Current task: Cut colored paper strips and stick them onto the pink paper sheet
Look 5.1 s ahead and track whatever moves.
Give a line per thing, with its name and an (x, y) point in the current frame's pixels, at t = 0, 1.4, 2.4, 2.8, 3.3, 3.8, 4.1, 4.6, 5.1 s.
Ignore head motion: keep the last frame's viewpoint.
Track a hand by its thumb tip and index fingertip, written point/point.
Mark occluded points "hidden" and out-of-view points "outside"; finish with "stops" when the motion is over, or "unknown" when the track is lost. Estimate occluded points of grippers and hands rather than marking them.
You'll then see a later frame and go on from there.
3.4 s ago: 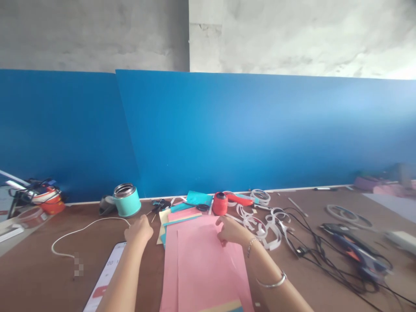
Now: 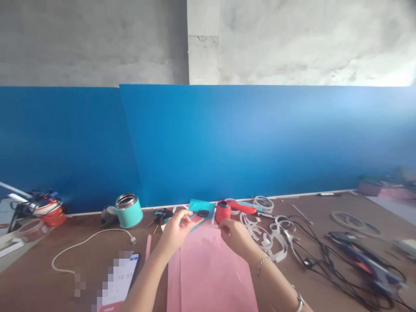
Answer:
blue paper strip: (197, 224) (197, 224) (200, 241) (202, 244) (199, 242) (201, 242) (201, 240) (199, 232) (201, 238)
left hand: (193, 223)/(193, 215) (167, 241)/(172, 244) (183, 244)/(186, 240) (185, 242)/(184, 239) (180, 240)/(180, 235) (185, 242)/(185, 244) (184, 240)/(184, 246) (180, 233)/(180, 239) (179, 242)/(180, 246)
right hand: (227, 232)/(220, 232) (238, 237)/(232, 235) (218, 243)/(218, 251) (220, 245)/(219, 249) (219, 242)/(216, 243) (219, 241)/(217, 243) (220, 240)/(216, 238) (218, 229)/(215, 230) (221, 237)/(219, 231)

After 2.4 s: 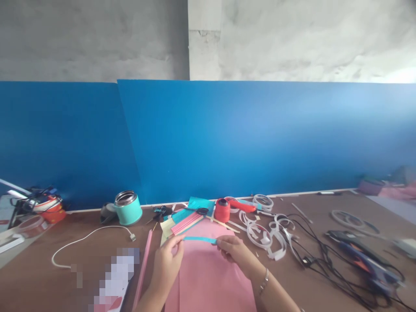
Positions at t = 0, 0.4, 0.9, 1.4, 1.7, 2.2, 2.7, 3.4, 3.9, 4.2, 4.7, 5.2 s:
blue paper strip: (199, 239) (201, 242) (198, 240) (200, 240) (200, 238) (198, 231) (200, 236) (197, 234) (197, 230) (197, 233) stops
left hand: (182, 241)/(186, 237) (185, 239)/(183, 236) (179, 237)/(180, 232) (184, 239)/(184, 241) (183, 238)/(183, 243) (180, 231)/(180, 237) (179, 239)/(179, 243) (177, 237)/(177, 241) (177, 233)/(177, 237) (177, 235)/(177, 239) (177, 238)/(177, 244) (177, 238)/(176, 246)
right hand: (217, 241)/(217, 249) (219, 243)/(218, 246) (218, 239)/(215, 240) (218, 238)/(216, 241) (220, 237)/(216, 236) (217, 227)/(215, 228) (220, 235)/(218, 229) (218, 233)/(216, 227) (218, 228)/(215, 224) (218, 231)/(214, 225) stops

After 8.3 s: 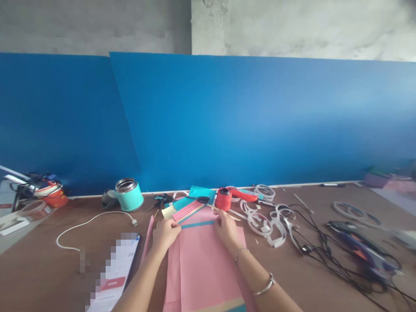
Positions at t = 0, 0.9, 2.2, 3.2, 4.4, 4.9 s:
yellow paper strip: (215, 209) (215, 209) (215, 209) (215, 209) (213, 214) (199, 229)
left hand: (177, 228)/(178, 232) (177, 228)/(178, 232) (177, 226)/(176, 229) (177, 227)/(186, 220) (186, 235)/(200, 230) (184, 219)/(187, 216)
right hand: (219, 221)/(214, 215) (219, 222)/(213, 215) (222, 221)/(217, 214) (232, 215)/(229, 213) (220, 217)/(220, 218) (215, 226)/(215, 227)

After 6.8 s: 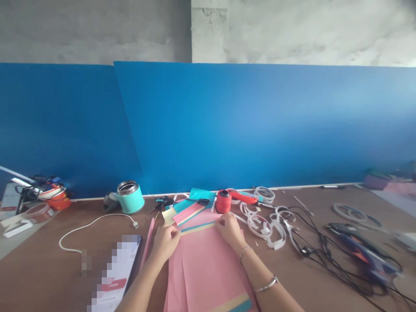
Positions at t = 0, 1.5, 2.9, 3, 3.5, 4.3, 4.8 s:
left hand: (178, 231)/(177, 239) (176, 232)/(177, 238) (177, 232)/(176, 236) (177, 232)/(176, 236) (177, 232)/(176, 236) (176, 232)/(176, 236) (185, 231)/(188, 224)

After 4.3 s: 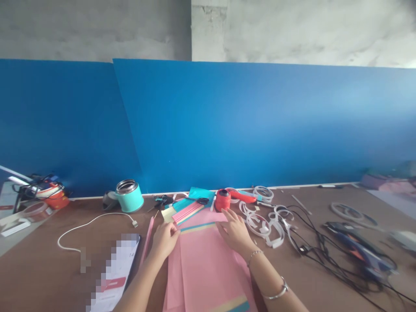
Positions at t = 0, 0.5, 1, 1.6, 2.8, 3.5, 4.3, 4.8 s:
pink paper sheet: (209, 263) (210, 262) (210, 262) (213, 262) (206, 254) (208, 260) stops
blue paper strip: (198, 226) (198, 226) (201, 225) (204, 225) (191, 220) (195, 214) (192, 220) (192, 220)
yellow paper strip: (198, 230) (200, 229) (202, 229) (206, 228) (192, 222) (197, 217) hidden hidden
black-handled scissors: (202, 201) (202, 201) (202, 201) (202, 201) (201, 200) (213, 224) (209, 229) (209, 229)
left hand: (175, 230)/(175, 235) (184, 230)/(187, 223) (190, 238)/(192, 222) (195, 231)/(200, 226) (191, 221)/(192, 227) stops
right hand: (219, 224)/(216, 225) (218, 229)/(216, 225) (218, 230)/(213, 220) (217, 232)/(212, 221) (195, 201)/(197, 196) (217, 232)/(210, 225) (215, 238)/(204, 230) (216, 238)/(205, 230)

